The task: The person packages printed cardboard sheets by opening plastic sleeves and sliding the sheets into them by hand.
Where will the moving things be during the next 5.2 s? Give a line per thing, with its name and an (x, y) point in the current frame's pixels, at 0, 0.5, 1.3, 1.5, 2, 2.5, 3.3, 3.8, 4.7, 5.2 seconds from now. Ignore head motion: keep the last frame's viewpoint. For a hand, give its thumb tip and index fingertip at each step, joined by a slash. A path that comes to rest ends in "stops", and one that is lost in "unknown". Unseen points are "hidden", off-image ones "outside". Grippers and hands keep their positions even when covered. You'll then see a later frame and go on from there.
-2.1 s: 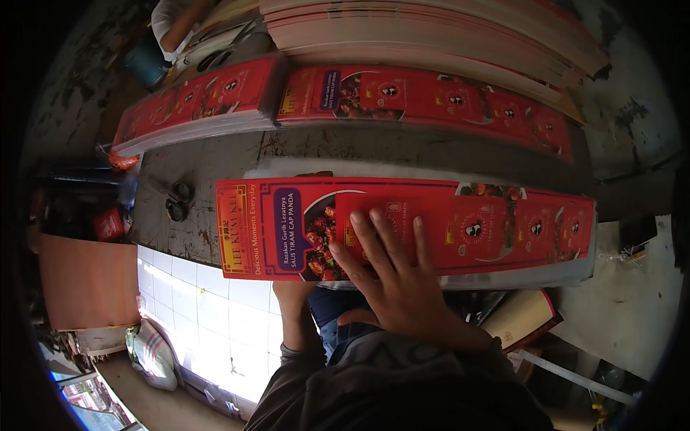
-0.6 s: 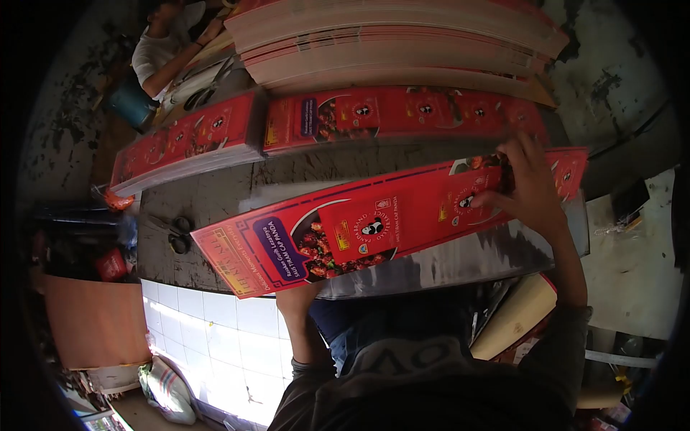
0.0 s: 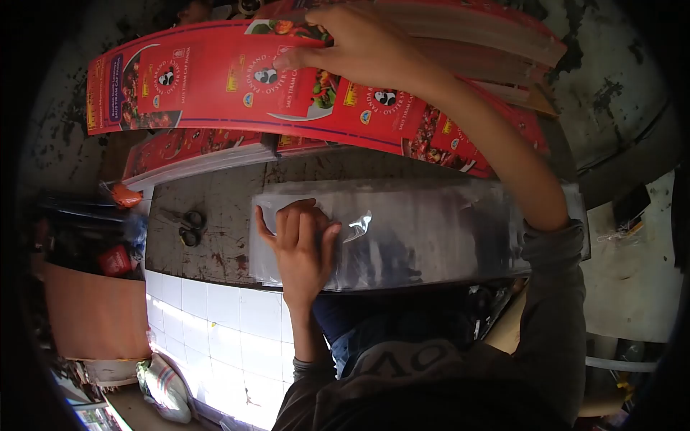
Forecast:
red printed cardboard sheet: (296, 86) (372, 161) (417, 174) (416, 173) (419, 172) (420, 171) (417, 172) (424, 178) (416, 183) (414, 187)
clear plastic sleeve: (415, 234) (411, 245) (396, 242) (395, 243) (393, 244) (393, 241) (397, 242) (390, 245) stops
left hand: (337, 222)/(321, 223) (329, 214)/(299, 204) (259, 201)/(252, 196) (249, 203)/(243, 190) (244, 208)/(236, 206) (246, 204)/(234, 212) (249, 207)/(243, 200) (250, 209)/(238, 213) (251, 203)/(242, 198) (252, 227)/(246, 212)
right hand: (278, 75)/(321, 50) (410, 160)/(431, 132) (461, 166)/(475, 146) (463, 165)/(473, 143) (468, 168)/(459, 127) (470, 169)/(463, 129) (462, 161)/(463, 133) (474, 173)/(475, 138) (462, 173)/(463, 144) (456, 169)/(459, 143)

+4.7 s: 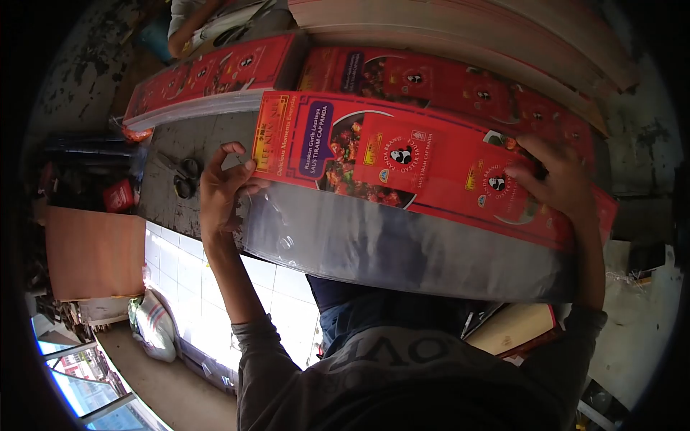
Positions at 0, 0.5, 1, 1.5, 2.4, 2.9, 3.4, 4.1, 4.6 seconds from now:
red printed cardboard sheet: (455, 169) (451, 174) (452, 178) (444, 181) (433, 199) (435, 208) (446, 215) (461, 202) (458, 195)
clear plastic sleeve: (415, 244) (412, 241) (424, 233) (416, 234) (414, 237) (420, 234) (432, 231) (454, 234) (454, 227)
left hand: (252, 159)/(243, 151) (249, 190)/(246, 168) (263, 174)/(254, 146) (257, 175)/(244, 160) (252, 172)/(244, 159) (247, 176)/(240, 162) (248, 174)/(240, 160) (331, 195)/(312, 141) (313, 178)/(303, 135)
right hand: (511, 175)/(520, 141) (506, 168)/(515, 137) (369, 131)/(381, 98) (367, 137)/(382, 97) (364, 190)/(388, 117) (369, 202)/(374, 125) (384, 203)/(377, 131) (567, 230)/(590, 192) (564, 219)/(588, 181)

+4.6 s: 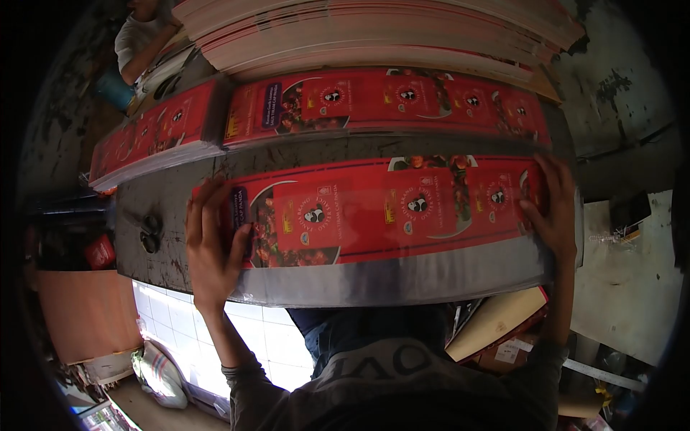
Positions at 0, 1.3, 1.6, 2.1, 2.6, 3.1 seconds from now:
left hand: (243, 222)/(226, 185) (233, 219)/(225, 191) (235, 217)/(224, 190) (211, 221)/(199, 191) (200, 212)/(191, 189) (193, 194)/(198, 185)
right hand: (520, 203)/(540, 157) (549, 173)/(556, 159) (553, 168)/(554, 158) (592, 181)/(578, 172) (572, 179)/(569, 164) (571, 178)/(567, 163)

